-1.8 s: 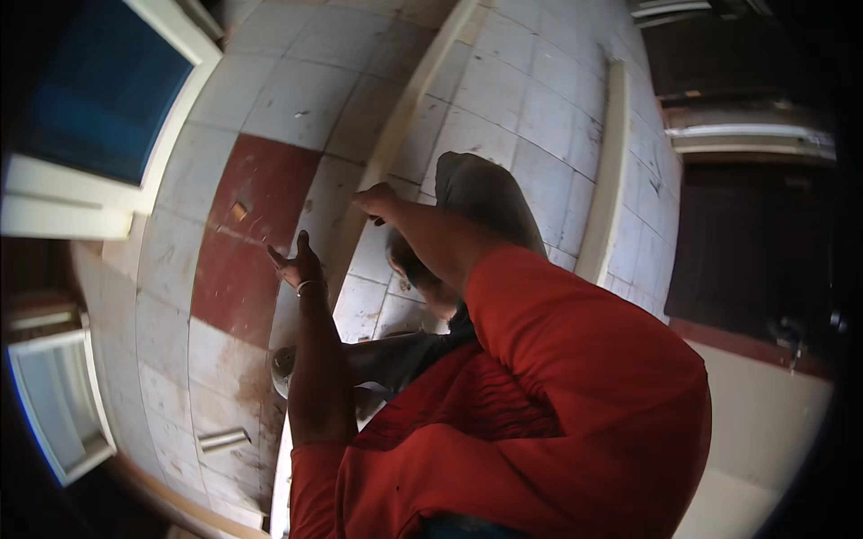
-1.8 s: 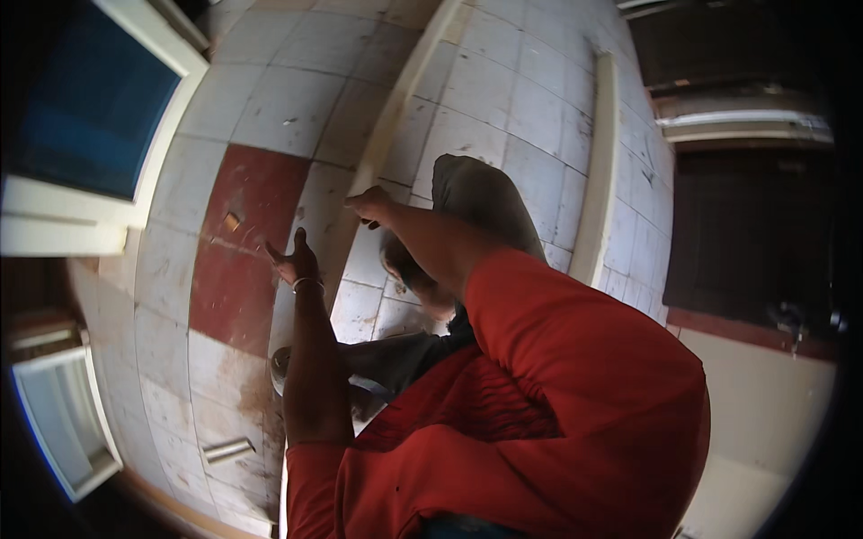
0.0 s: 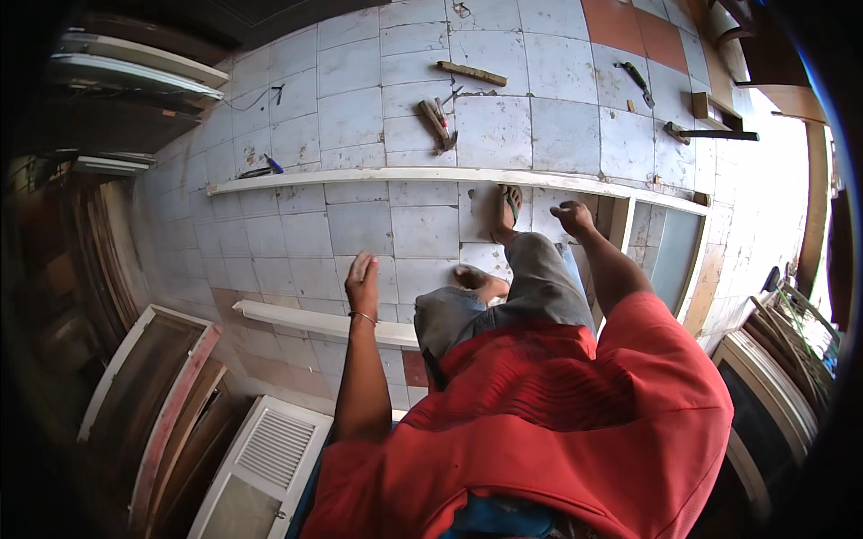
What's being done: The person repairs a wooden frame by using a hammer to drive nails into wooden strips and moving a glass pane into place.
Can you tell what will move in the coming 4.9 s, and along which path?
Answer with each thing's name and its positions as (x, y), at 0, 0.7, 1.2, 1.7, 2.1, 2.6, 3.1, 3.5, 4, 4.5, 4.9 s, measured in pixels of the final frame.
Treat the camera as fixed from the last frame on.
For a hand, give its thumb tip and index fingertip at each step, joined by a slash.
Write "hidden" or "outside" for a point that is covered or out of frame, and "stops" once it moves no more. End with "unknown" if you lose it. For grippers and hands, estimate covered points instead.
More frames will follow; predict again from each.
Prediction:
claw hammer with wooden handle: (437, 125) (437, 125) (437, 125) (436, 123) (485, 117) (506, 130) (583, 177) (635, 259) (623, 282) (621, 286) (617, 292)
long metal nail-like chisel: (452, 94) (452, 94) (451, 97) (472, 104) (493, 111) (519, 131) (543, 179) (550, 160) (653, 163) (687, 209) (690, 198)
left hand: (373, 260)/(367, 254) (404, 154)/(394, 147) (401, 117)/(394, 107) (409, 109)/(406, 101) (461, 118)/(462, 103) (487, 136)/(493, 128) (526, 192)/(534, 175) (544, 174)/(547, 164) (644, 171)/(649, 164) (684, 207)/(689, 202) (682, 201)/(688, 196)
right hand: (554, 209)/(563, 207) (451, 125)/(452, 123) (459, 102)/(461, 99) (431, 123)/(440, 120) (484, 107)/(479, 115) (513, 121)/(511, 124) (584, 177)/(577, 159) (621, 263)/(635, 262) (612, 280)/(622, 290) (614, 284)/(618, 294) (611, 287)/(611, 297)

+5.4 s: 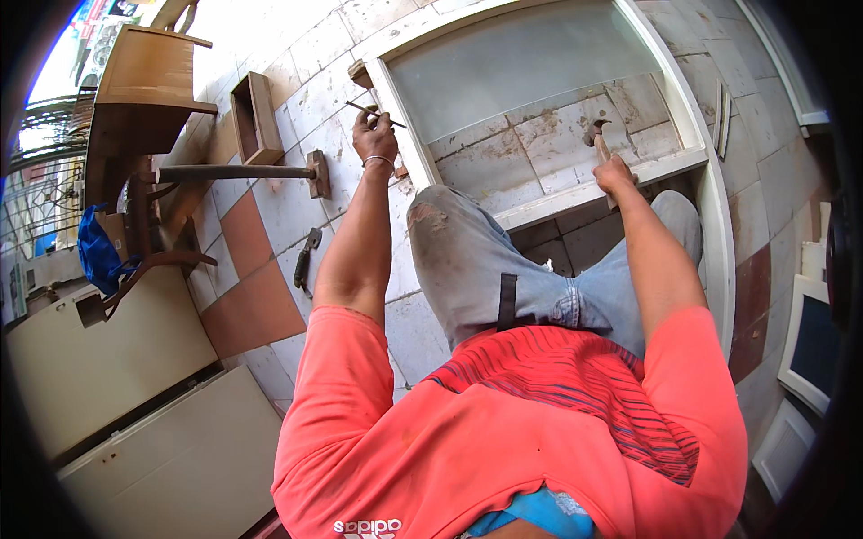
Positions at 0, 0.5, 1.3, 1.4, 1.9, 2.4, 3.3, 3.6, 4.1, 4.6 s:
claw hammer with wooden handle: (603, 154) (515, 125) (458, 99) (459, 98) (461, 100) (435, 89) (435, 110) (499, 106) (600, 114) (709, 149)
long metal nail-like chisel: (375, 113) (382, 103) (379, 104) (384, 103) (393, 101) (398, 105) (392, 116) (381, 125) (393, 124) (435, 121)
left hand: (384, 112)/(380, 109) (390, 105)/(385, 102) (387, 111)/(385, 105) (389, 108)/(387, 103) (400, 107)/(396, 101) (403, 110)/(400, 106) (401, 116)/(394, 116) (382, 117)/(385, 120) (394, 107)/(399, 105) (439, 113)/(442, 100)
right hand: (597, 171)/(613, 161) (508, 154)/(519, 153) (455, 125)/(470, 129) (454, 124)/(468, 127) (457, 127)/(472, 131) (438, 109)/(457, 109) (439, 128)/(459, 128) (494, 121)/(506, 129) (587, 124)/(594, 139) (698, 164)/(710, 172)

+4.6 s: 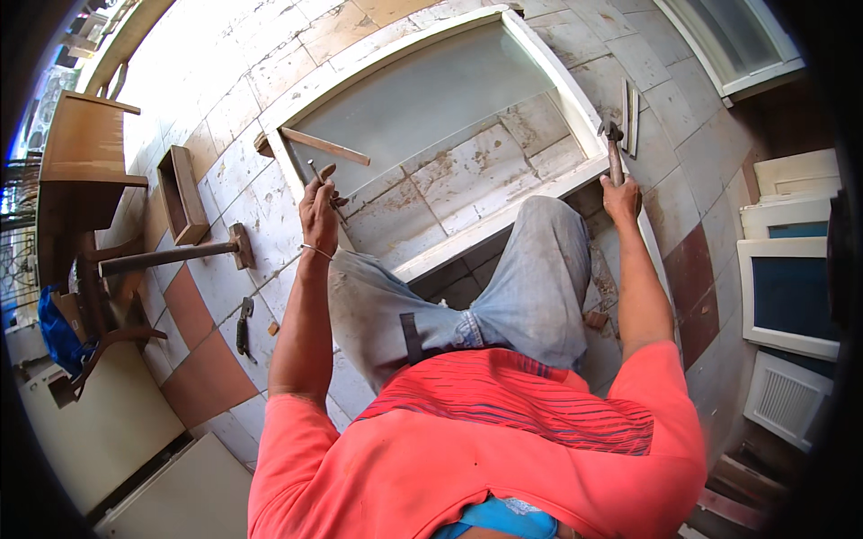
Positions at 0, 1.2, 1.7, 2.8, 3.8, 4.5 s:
claw hammer with wooden handle: (615, 159) (598, 138) (600, 142) (596, 56) (630, 175) (629, 174)
long metal nail-like chisel: (326, 190) (536, 56) (545, 55) (555, 58) (585, 69) (584, 59)
left hand: (329, 183)/(333, 168) (543, 54)/(539, 53) (555, 59)/(552, 55) (560, 62)/(558, 59) (579, 69)/(585, 69) (579, 63)/(584, 58)
right hand: (604, 176)/(619, 180) (595, 153)/(609, 141) (597, 157)/(610, 144) (601, 60)/(602, 57) (624, 183)/(636, 180) (622, 183)/(633, 185)

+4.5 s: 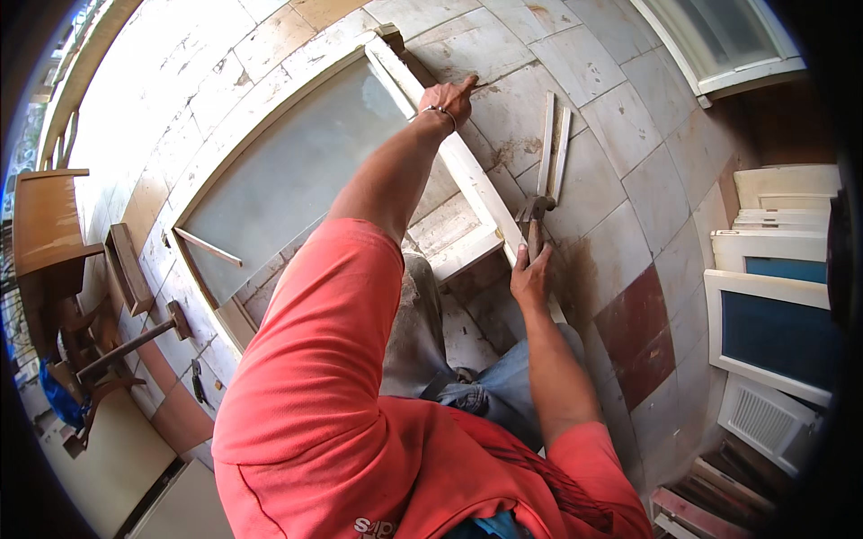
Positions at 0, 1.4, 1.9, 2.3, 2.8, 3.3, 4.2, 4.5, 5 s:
claw hammer with wooden handle: (535, 234) (545, 228) (550, 228) (544, 225) (542, 227) (544, 231) (405, 166) (343, 164) (266, 144)
long metal nail-like chisel: (471, 86) (223, 245) (231, 237) (263, 272) (399, 139) (251, 123) (234, 126) (240, 126) (251, 123)
short wooden strip: (208, 247) (208, 247) (202, 237) (215, 235) (482, 104) (596, 181) stops
short wooden strip: (398, 90) (207, 214) (225, 216) (227, 227) (492, 113) (583, 168) stops
left hand: (461, 96)/(472, 83) (236, 240)/(237, 239) (241, 238)/(236, 244) (250, 241)/(250, 248) (414, 160)/(408, 130) (260, 119)/(262, 118) (241, 121)/(241, 116) (246, 121)/(244, 115) (258, 121)/(259, 117)
right hand: (523, 249)/(542, 246) (532, 239)/(550, 237) (536, 238)/(555, 239) (530, 236)/(548, 236) (530, 237)/(546, 239) (532, 240)/(549, 240) (390, 191)/(411, 172) (336, 189)/(353, 167) (261, 169)/(275, 149)

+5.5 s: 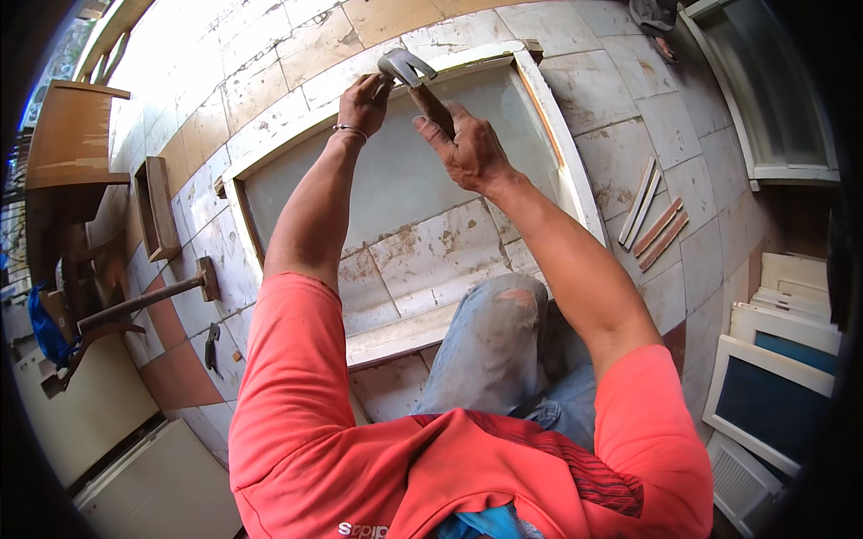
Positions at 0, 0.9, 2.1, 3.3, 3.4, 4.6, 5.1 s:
claw hammer with wooden handle: (429, 102) (652, 308) (683, 331) (608, 402) (609, 404) (740, 359) (683, 365)
long metal nail-like chisel: (382, 85) (400, 114) (665, 305) (613, 277) (615, 278) (574, 250) (554, 246)
long thin white wooden strip: (369, 98) (391, 115) (659, 209) (657, 217) stops
left hand: (388, 85)/(387, 79) (407, 113)/(402, 102) (669, 313)/(675, 294) (630, 281)/(623, 286) (632, 282)/(625, 286) (596, 202)/(596, 203) (578, 211)/(580, 214)
right hand: (421, 123)/(438, 123) (637, 313)/(641, 320) (666, 335)/(677, 332) (602, 414)/(595, 412) (602, 416)/(594, 414) (701, 380)/(713, 365) (702, 357)/(696, 346)

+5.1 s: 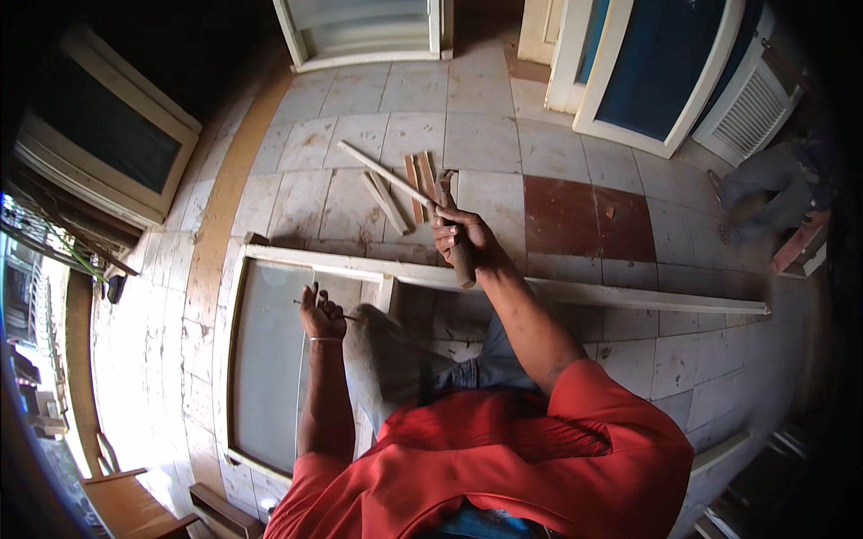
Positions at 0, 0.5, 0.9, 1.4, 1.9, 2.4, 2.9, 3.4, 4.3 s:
claw hammer with wooden handle: (454, 229) (436, 131) (460, 145) (473, 285) (515, 252) (511, 252) (487, 231) (481, 241) (481, 241)
long metal nail-like chisel: (325, 310) (346, 284) (327, 292) (432, 277) hidden hidden hidden hidden hidden
frosted glass pane: (268, 367) (268, 367) (268, 367) (268, 367) (269, 358) (262, 359) (247, 336) (315, 275) hidden
left hand: (305, 286)/(314, 283) (320, 254)/(330, 253) (309, 270)/(319, 263) (430, 274)/(437, 273) (297, 377)/(301, 369) (283, 383)/(283, 380) (267, 414)/(277, 418) (288, 355)/(308, 341) (747, 427)/(756, 414)
right hand: (450, 207)/(436, 213) (426, 194)/(462, 132) (541, 120)/(474, 96) (448, 293)/(443, 294) (484, 256)/(486, 257) (484, 251)/(485, 254) (501, 246)/(502, 237) (564, 124)/(510, 176) unknown

